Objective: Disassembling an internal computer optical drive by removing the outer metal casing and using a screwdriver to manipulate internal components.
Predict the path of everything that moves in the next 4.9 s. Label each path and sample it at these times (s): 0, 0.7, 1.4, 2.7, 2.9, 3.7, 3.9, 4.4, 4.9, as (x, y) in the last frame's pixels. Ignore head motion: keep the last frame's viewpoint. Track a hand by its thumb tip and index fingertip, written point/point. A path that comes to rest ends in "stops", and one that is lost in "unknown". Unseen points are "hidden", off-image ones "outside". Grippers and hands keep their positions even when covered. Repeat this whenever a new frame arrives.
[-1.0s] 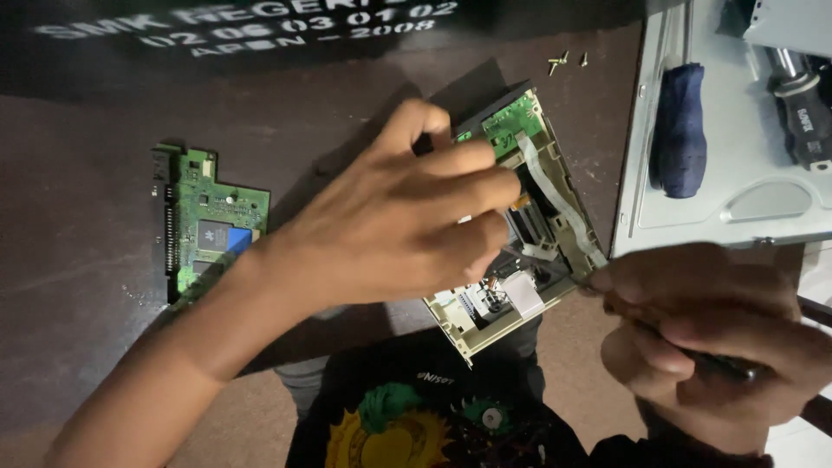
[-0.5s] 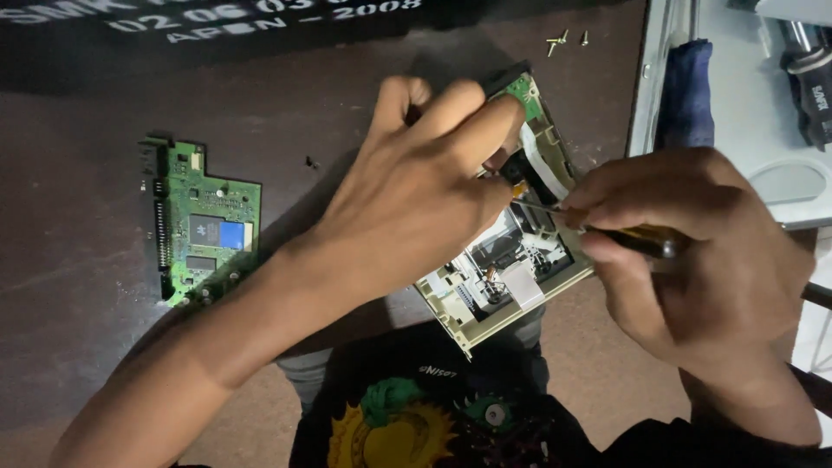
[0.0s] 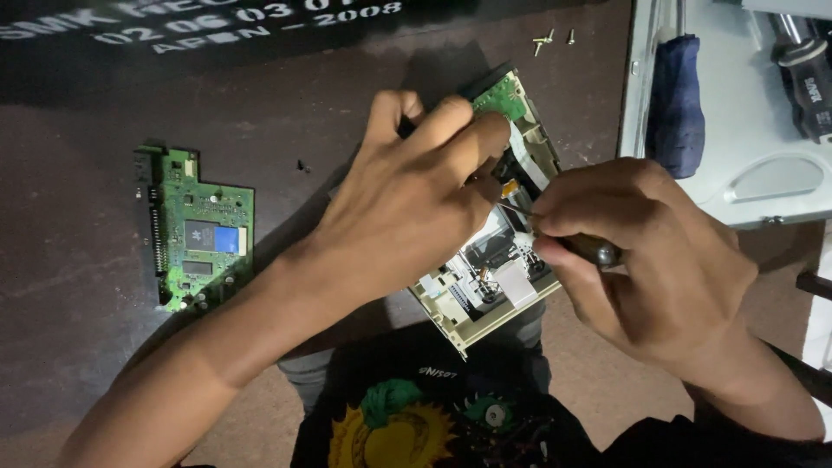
amber-handled screwdriver: (566, 238) (561, 217) (565, 234) (551, 232) (557, 230) (524, 227) (528, 230) (521, 209) (535, 220)
left hand: (471, 197)/(452, 212) (452, 192)/(455, 194) (466, 192)/(467, 190) (518, 227)/(480, 213) (512, 219)/(476, 215) (490, 232)/(491, 236) (504, 250)/(498, 225) (503, 228)/(478, 233) (504, 233)/(435, 236)
right hand: (538, 240)/(549, 222) (530, 225)/(545, 203) (526, 233)/(551, 217) (498, 267)/(622, 248) (551, 266)/(536, 188) (594, 246)/(585, 233) (497, 271)/(682, 319) (623, 204)/(657, 240) (643, 195)/(650, 256)

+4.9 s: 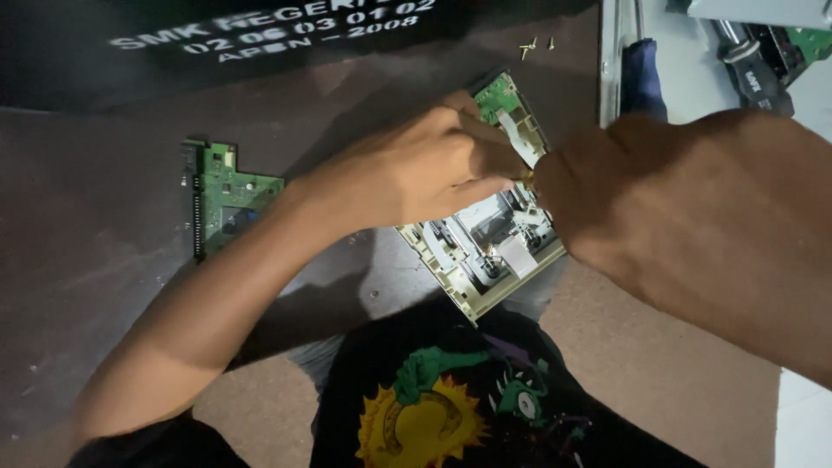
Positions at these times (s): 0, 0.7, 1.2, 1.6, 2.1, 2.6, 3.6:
amber-handled screwdriver: (532, 181) (554, 176) (726, 225) (672, 249) (651, 289) (614, 287) (542, 231)
left hand: (505, 198)/(446, 205) (508, 191)/(467, 198) (277, 168)/(305, 149) (317, 168)/(314, 172) (484, 258)/(485, 245) (479, 256)/(477, 247) (453, 199)/(499, 189)
right hand: (618, 151)/(627, 200) (551, 213)/(617, 183) (766, 247)/(751, 231) (698, 267)/(708, 238) (710, 316)/(721, 282) (655, 329)/(656, 282) (544, 250)/(543, 217)

